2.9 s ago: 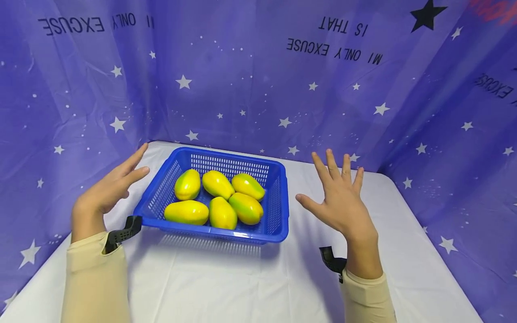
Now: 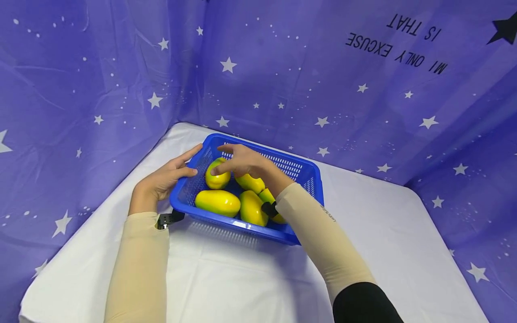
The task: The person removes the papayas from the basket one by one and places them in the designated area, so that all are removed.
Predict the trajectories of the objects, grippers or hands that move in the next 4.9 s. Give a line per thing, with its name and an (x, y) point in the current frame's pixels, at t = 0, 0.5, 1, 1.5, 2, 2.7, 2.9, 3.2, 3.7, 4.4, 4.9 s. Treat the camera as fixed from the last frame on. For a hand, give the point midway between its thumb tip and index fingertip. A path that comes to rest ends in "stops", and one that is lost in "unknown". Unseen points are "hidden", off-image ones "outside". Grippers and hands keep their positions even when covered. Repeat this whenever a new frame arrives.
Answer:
yellow-green papaya: (217, 174) (218, 176) (219, 175) (229, 165) (243, 158) (270, 157) (279, 158) (290, 158) (312, 159) (332, 166) (337, 173)
right hand: (212, 160) (210, 172) (211, 171) (221, 161) (236, 155) (263, 153) (273, 155) (285, 155) (307, 156) (328, 162) (334, 169)

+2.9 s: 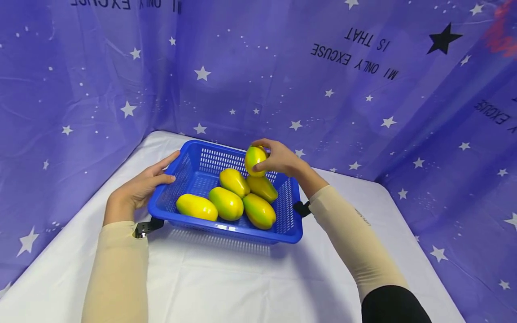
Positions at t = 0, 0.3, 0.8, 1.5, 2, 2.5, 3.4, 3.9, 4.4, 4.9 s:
yellow-green papaya: (256, 161) (267, 160) (288, 161) (307, 166) (313, 172) (318, 180) (317, 197) stops
right hand: (251, 158) (262, 157) (283, 157) (302, 162) (308, 168) (315, 176) (314, 193) (313, 194) stops

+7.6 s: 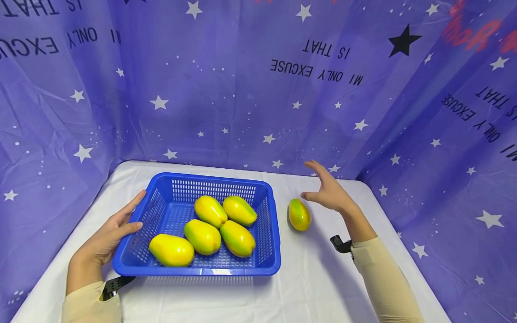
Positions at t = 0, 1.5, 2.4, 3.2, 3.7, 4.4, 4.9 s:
right hand: (302, 179) (223, 169) (200, 199) (196, 211) (199, 216) (202, 212) (205, 203)

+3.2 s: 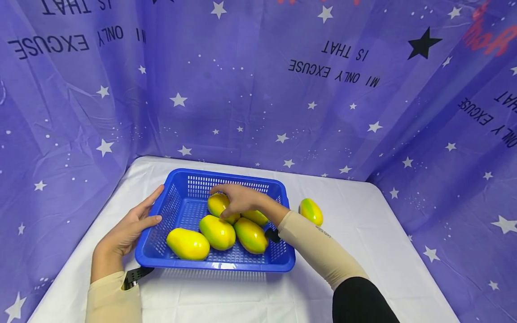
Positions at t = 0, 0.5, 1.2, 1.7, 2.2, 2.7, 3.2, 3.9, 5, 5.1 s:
yellow-green papaya: (222, 207) (222, 208) (226, 206) (229, 199) (241, 191) (256, 189) (271, 185) (295, 183) (329, 192) (331, 193)
right hand: (212, 207) (215, 211) (218, 208) (221, 199) (233, 192) (248, 188) (264, 183) (289, 180) (325, 188) (327, 189)

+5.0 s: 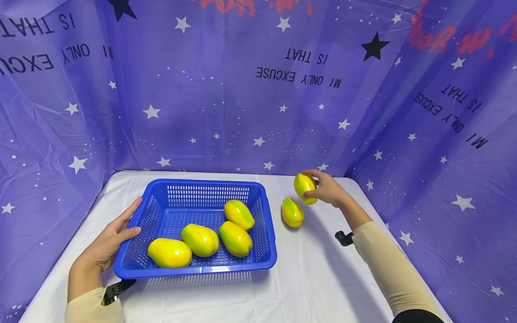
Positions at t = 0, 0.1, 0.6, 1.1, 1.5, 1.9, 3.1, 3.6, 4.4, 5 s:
yellow-green papaya: (305, 188) (308, 189) (314, 200) (315, 207) stops
right hand: (302, 186) (304, 186) (310, 196) (313, 204) (312, 205) (312, 204) (299, 177) (271, 176) (225, 185) (197, 207)

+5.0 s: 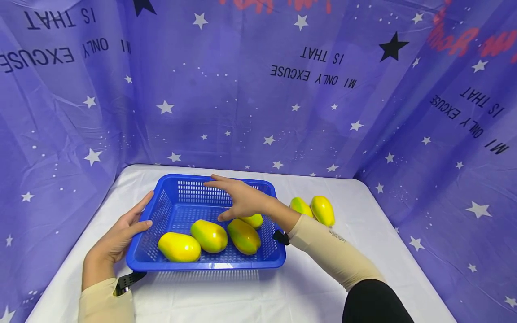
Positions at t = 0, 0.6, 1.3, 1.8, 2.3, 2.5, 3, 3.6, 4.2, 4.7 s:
yellow-green papaya: (209, 236) (209, 236) (207, 238) (207, 238) (208, 227) (212, 216) (226, 201) (252, 188) (280, 181) (310, 180)
right hand: (208, 203) (197, 228) (196, 241) (196, 244) (198, 232) (203, 220) (217, 202) (243, 186) (274, 178) (305, 176)

